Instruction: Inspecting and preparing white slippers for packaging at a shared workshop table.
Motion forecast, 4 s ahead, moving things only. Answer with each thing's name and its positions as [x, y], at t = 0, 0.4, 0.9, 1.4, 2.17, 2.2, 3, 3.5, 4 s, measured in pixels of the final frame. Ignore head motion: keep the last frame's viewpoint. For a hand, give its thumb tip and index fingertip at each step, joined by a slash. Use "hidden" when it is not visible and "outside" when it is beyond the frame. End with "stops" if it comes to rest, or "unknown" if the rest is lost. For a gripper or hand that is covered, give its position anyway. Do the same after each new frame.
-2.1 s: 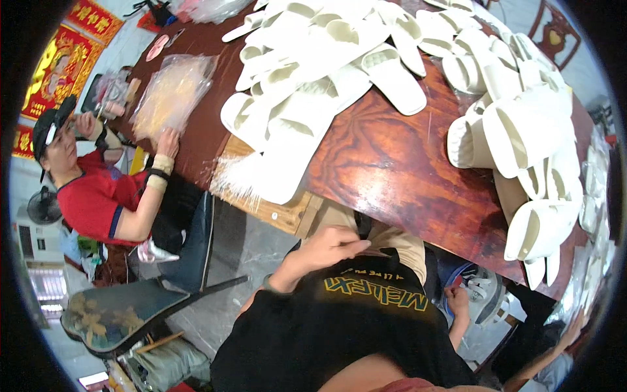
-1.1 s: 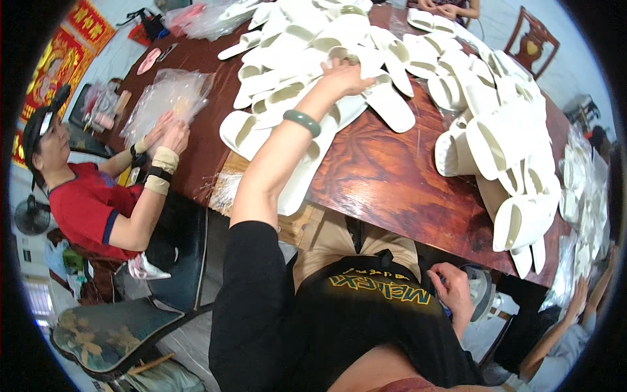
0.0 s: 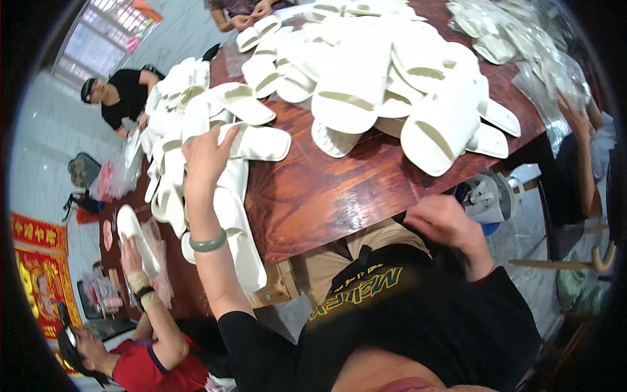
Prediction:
white slipper: [353, 76] [351, 100] [335, 150] [319, 170] [321, 164] [316, 162] [285, 171] [292, 180] [289, 185]
white slipper: [443, 120] [437, 129] [389, 199] [373, 219] [353, 213] [345, 217] [300, 219] [268, 220] [260, 219]
left hand: [235, 130]/[221, 141] [393, 78]/[380, 59] [404, 202]/[385, 167] [377, 205]/[364, 182] [326, 228]/[321, 212] [317, 231]/[312, 216] [271, 223]/[266, 223] [294, 202]/[295, 187] [307, 233]/[282, 229]
right hand: [412, 221]/[413, 214] [455, 128]/[467, 98] [401, 194]/[403, 170] [332, 153]/[328, 145] [301, 118]/[295, 112] [306, 120]/[301, 114] [313, 131]/[308, 129] [315, 106]/[311, 108] [309, 125]/[303, 125]

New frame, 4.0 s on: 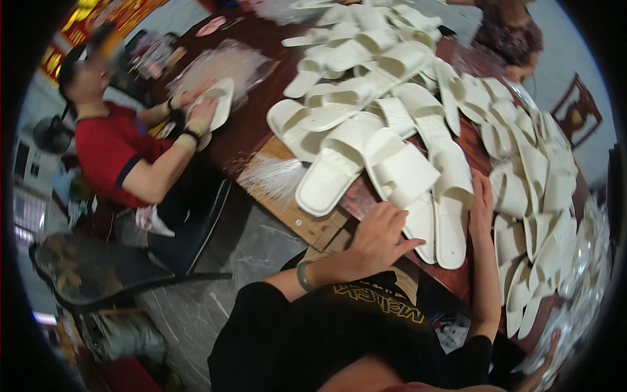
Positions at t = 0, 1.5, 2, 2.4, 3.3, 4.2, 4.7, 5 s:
white slipper: [451, 201] [444, 223] [444, 226] [442, 225] [452, 213] stops
white slipper: [404, 188] [401, 160] [405, 173] [404, 170] [399, 199] stops
thin plastic loop fastener: hidden hidden hidden hidden [441, 253] [439, 282] [417, 305] hidden
left hand: [416, 237]/[407, 213] [437, 199]/[438, 175] [441, 208]/[435, 185] [440, 218]/[429, 179] [434, 248]/[439, 241] [397, 207]/[410, 216] [392, 218]/[404, 244] [406, 194]/[412, 209]
right hand: [477, 178]/[472, 171] [519, 207]/[516, 200] [528, 244]/[522, 240] [464, 228]/[475, 210] [447, 259]/[449, 254] [456, 296]/[458, 288] [448, 303]/[451, 294] [439, 267]/[444, 259]

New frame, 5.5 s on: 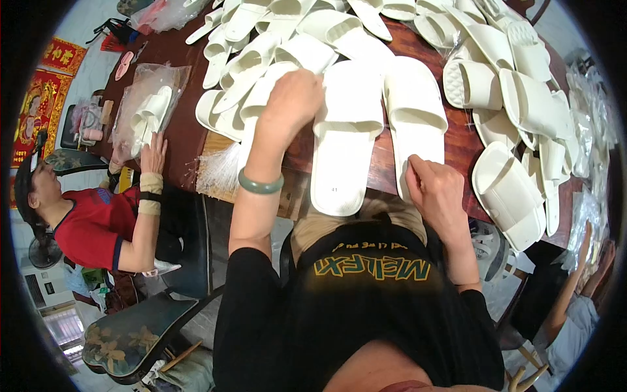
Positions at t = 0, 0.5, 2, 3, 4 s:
left hand: [323, 73]/[306, 92] [311, 84]/[307, 93] [329, 77]/[321, 82] [384, 83]/[378, 83] [383, 66]/[375, 66]
right hand: [412, 169]/[419, 172] [409, 172]/[414, 173] [399, 170]/[403, 173] [402, 161]/[407, 167] [426, 173]/[422, 162]

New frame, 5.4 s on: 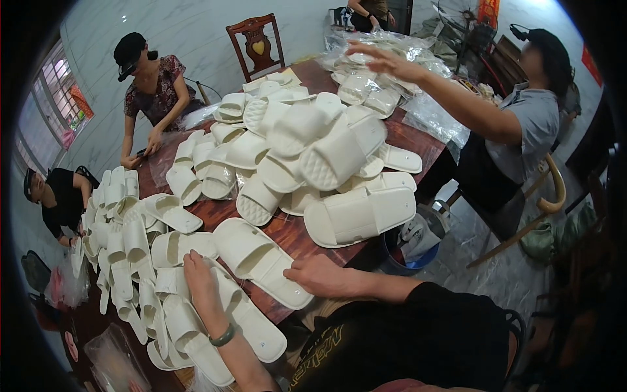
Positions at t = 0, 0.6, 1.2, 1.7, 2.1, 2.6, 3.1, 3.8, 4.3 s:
white slipper: [261, 261] [261, 261] [261, 261] [261, 261] [261, 261] [263, 260] [277, 251] [274, 265] [266, 267]
left hand: [195, 254]/[199, 259] [182, 273]/[186, 274] [215, 232]/[214, 224] [242, 213]/[241, 210] [194, 218]/[201, 218] [228, 231]/[234, 231] [243, 225]/[246, 224] [223, 221]/[214, 217] [215, 208]/[210, 208]
right hand: [300, 279]/[296, 275] [287, 305]/[293, 301] [265, 297]/[265, 292] [264, 292]/[267, 289] [280, 277]/[269, 277] [301, 297]/[279, 291] [268, 250]/[264, 248] [263, 250]/[252, 245] [228, 218]/[223, 210]

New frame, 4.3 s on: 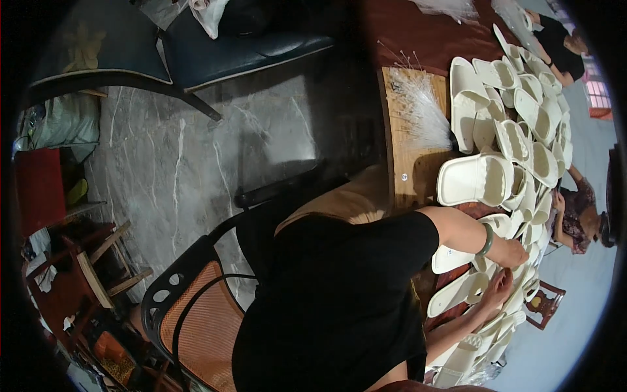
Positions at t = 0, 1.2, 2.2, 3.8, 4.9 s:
left hand: [513, 263]/[516, 256] [506, 241]/[507, 241] [503, 243]/[502, 240] [520, 245]/[516, 248] [518, 262]/[510, 263]
right hand: [503, 269]/[507, 266] [519, 279]/[518, 266] [520, 269]/[513, 264] [522, 265]/[523, 259] [513, 266]/[516, 254]

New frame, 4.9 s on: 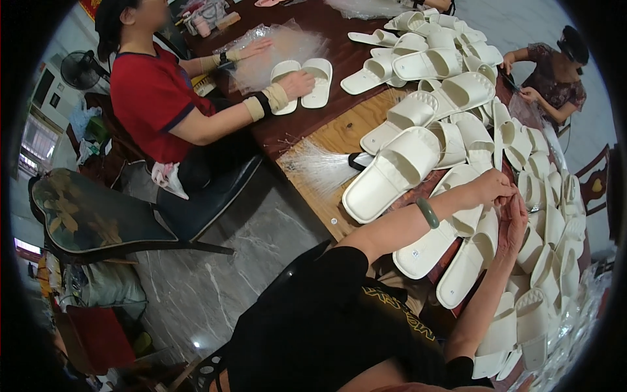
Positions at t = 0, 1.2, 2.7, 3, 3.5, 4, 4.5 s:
left hand: [513, 191]/[506, 200] [516, 172]/[507, 164] [527, 271]/[564, 247] [504, 199]/[497, 197] [509, 186]/[509, 189] stops
right hand: [516, 198]/[512, 186] [509, 188]/[507, 194] [510, 188]/[506, 190] [517, 192]/[513, 191] [524, 198]/[518, 195] [527, 201]/[527, 193] [521, 197]/[521, 190]

